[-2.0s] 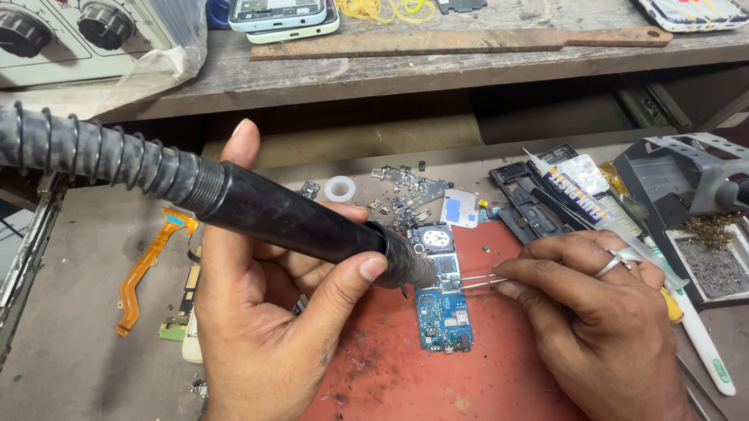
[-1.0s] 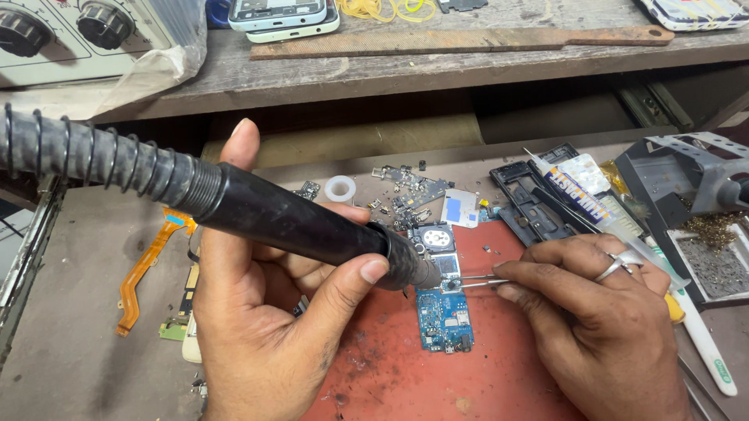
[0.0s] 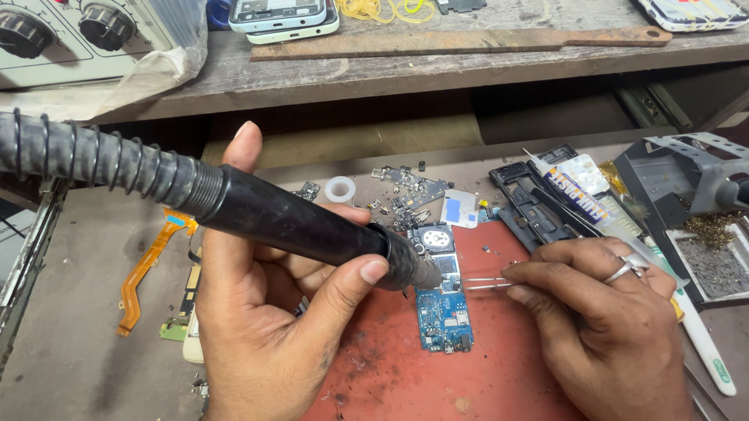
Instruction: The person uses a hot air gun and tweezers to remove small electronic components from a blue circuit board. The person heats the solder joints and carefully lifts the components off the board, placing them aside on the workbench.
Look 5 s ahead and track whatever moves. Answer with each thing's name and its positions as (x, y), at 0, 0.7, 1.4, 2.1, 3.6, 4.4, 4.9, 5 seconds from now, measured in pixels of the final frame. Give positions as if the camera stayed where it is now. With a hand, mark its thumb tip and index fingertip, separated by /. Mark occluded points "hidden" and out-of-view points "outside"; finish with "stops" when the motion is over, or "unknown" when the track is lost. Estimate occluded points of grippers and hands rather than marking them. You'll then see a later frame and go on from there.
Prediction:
black hot air gun: (295, 223) (295, 223) (296, 225) (296, 225) (295, 225) (247, 223) stops
left hand: (372, 259)/(244, 141) (372, 260)/(245, 139) (373, 259)/(244, 139) (374, 261)/(247, 139) (375, 260)/(245, 139) (338, 237)/(166, 139) (344, 240)/(177, 138) (344, 239)/(175, 135)
right hand: (515, 290)/(520, 273) (514, 293)/(520, 276) (513, 293)/(516, 276) (507, 296)/(510, 279) stops

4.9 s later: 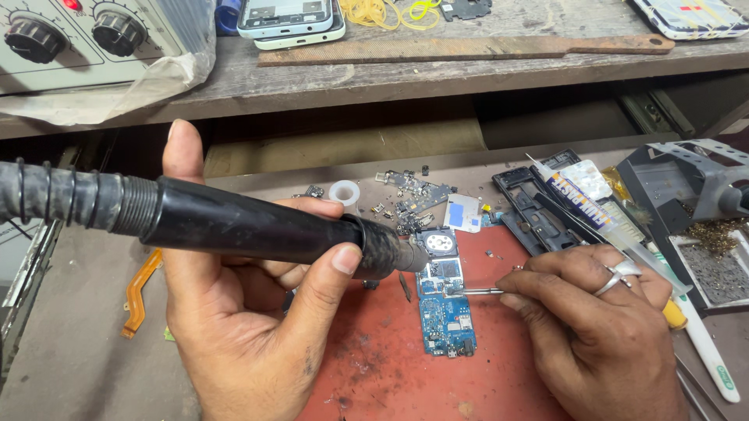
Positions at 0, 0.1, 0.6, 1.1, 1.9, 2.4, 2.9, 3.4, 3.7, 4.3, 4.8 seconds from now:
black hot air gun: (258, 230) (257, 230) (258, 230) (262, 233) (267, 232) (287, 234) (281, 232) (215, 235) (219, 237) stops
left hand: (348, 246)/(185, 146) (348, 246)/(183, 144) (348, 247)/(183, 141) (348, 250)/(192, 144) (354, 250)/(195, 139) (361, 261)/(225, 146) (359, 256)/(222, 147) (312, 239)/(113, 151) (316, 236)/(122, 144) (316, 241)/(130, 149) (317, 244)/(134, 148)

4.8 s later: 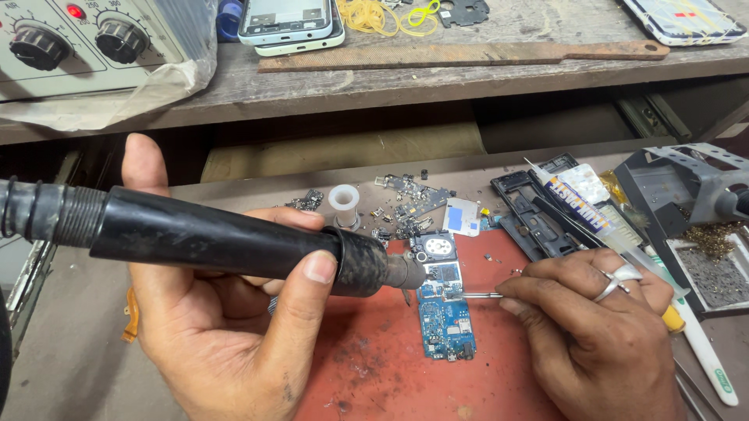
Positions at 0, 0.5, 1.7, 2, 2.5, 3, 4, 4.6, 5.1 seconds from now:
black hot air gun: (226, 243) (230, 243) (235, 245) (239, 244) stops
left hand: (317, 250)/(137, 155) (319, 254)/(143, 156) (324, 251)/(154, 153) (325, 249)/(156, 152) (326, 252)/(155, 154) (328, 249)/(162, 153) stops

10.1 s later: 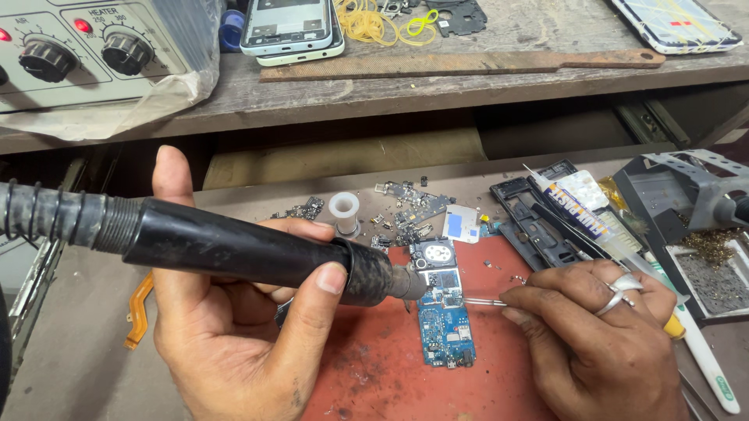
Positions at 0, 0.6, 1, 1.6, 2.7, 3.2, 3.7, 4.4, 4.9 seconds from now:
black hot air gun: (243, 251) (245, 253) (245, 252) (245, 250) (246, 250) (246, 251) (244, 251) (251, 251) (271, 254)
left hand: (330, 258)/(171, 166) (332, 261)/(173, 166) (330, 262)/(174, 160) (332, 259)/(175, 161) (333, 260)/(175, 156) (331, 263)/(177, 162) (330, 262)/(173, 159) (336, 265)/(180, 158) (354, 271)/(201, 163)

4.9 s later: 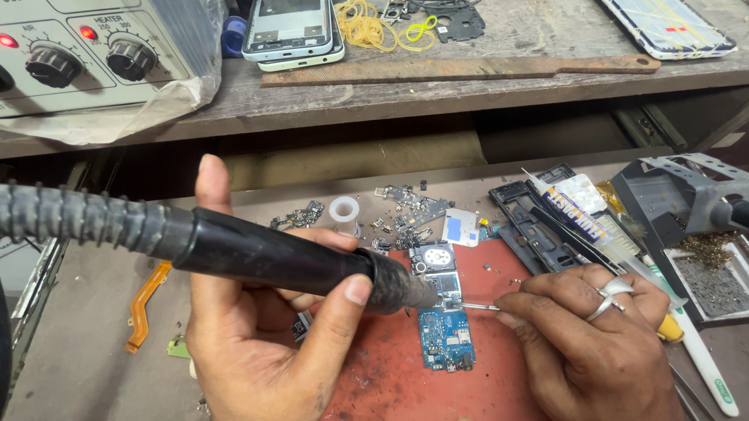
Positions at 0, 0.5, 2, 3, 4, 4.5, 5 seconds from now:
black hot air gun: (276, 260) (298, 269) (308, 268) stops
left hand: (357, 277)/(208, 170) (371, 286)/(228, 181) (377, 290)/(234, 178) stops

